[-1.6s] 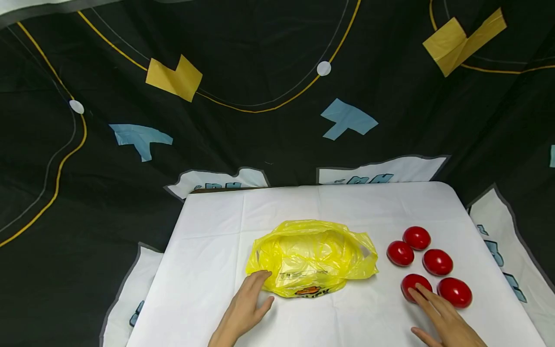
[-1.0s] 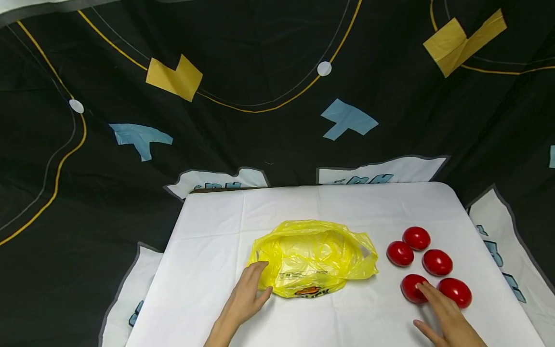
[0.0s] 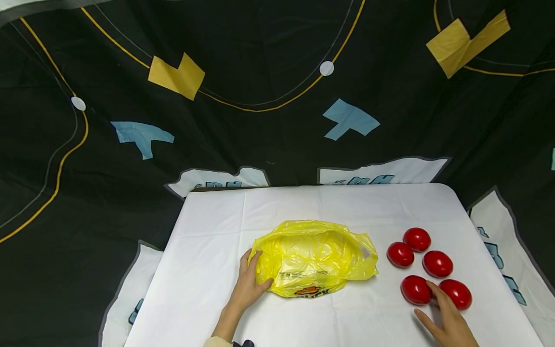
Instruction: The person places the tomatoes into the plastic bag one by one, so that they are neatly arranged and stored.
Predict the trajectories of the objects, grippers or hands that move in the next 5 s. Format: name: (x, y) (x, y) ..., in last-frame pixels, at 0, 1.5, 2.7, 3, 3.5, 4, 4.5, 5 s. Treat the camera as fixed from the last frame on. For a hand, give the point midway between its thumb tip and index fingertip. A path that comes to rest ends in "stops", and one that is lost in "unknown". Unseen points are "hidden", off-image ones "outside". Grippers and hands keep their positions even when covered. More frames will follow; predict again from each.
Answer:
red tomato: (416, 289) (414, 290) (382, 285) (368, 282) (344, 273) (328, 268) (320, 265) (307, 262)
right hand: (409, 295) (405, 289) (374, 281) (361, 279) (336, 272) (320, 266) (312, 263) (298, 260)

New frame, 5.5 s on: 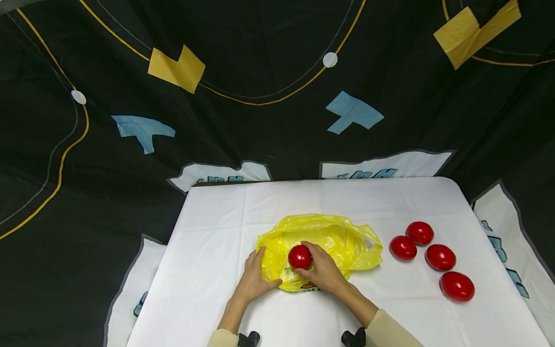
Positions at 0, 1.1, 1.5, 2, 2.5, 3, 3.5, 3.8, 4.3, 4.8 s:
red tomato: (300, 257) (296, 265) (295, 268) stops
right hand: (292, 255) (287, 262) (287, 265) unknown

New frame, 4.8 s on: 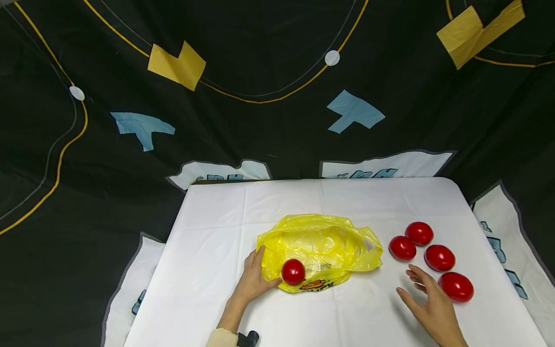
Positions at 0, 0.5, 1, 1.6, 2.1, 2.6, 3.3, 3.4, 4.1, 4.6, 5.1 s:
red tomato: (456, 286) (456, 286) (456, 286) (456, 286) (456, 286) (457, 286) (456, 287) (456, 287) (452, 278) (426, 269) (413, 266)
right hand: (394, 275) (455, 282) (455, 284) (453, 287) (451, 288) (452, 288) (451, 288) (451, 288) (447, 278) (419, 269) (405, 266)

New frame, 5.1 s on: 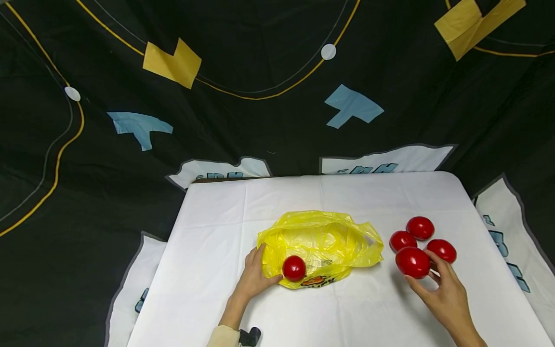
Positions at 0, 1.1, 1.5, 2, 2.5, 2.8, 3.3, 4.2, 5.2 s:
red tomato: (413, 262) (390, 264) (386, 264) (375, 264) (363, 262) (356, 259) (336, 256) (317, 253) (315, 260)
right hand: (406, 261) (383, 264) (378, 265) (368, 264) (357, 262) (349, 259) (329, 256) (310, 252) (309, 259)

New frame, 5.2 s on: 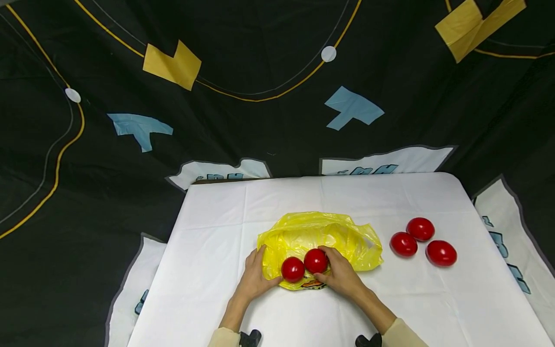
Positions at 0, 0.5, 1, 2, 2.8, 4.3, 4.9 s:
right hand: (309, 260) (310, 261) (310, 262) (316, 260) (337, 258) (415, 263) (425, 263)

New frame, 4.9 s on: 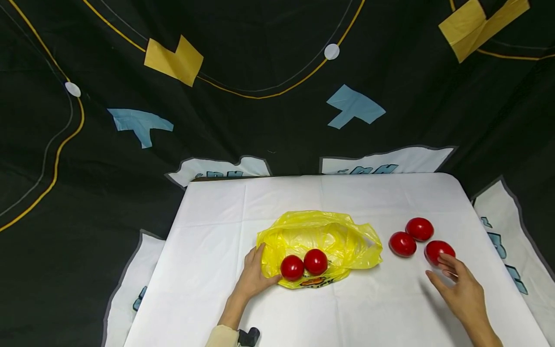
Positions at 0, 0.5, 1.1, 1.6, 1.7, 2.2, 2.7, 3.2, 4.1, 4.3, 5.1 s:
right hand: (424, 262) (433, 263) (438, 262) (439, 260) (439, 259) (438, 256) (438, 254) (438, 255) (439, 260) (440, 259) (432, 259)

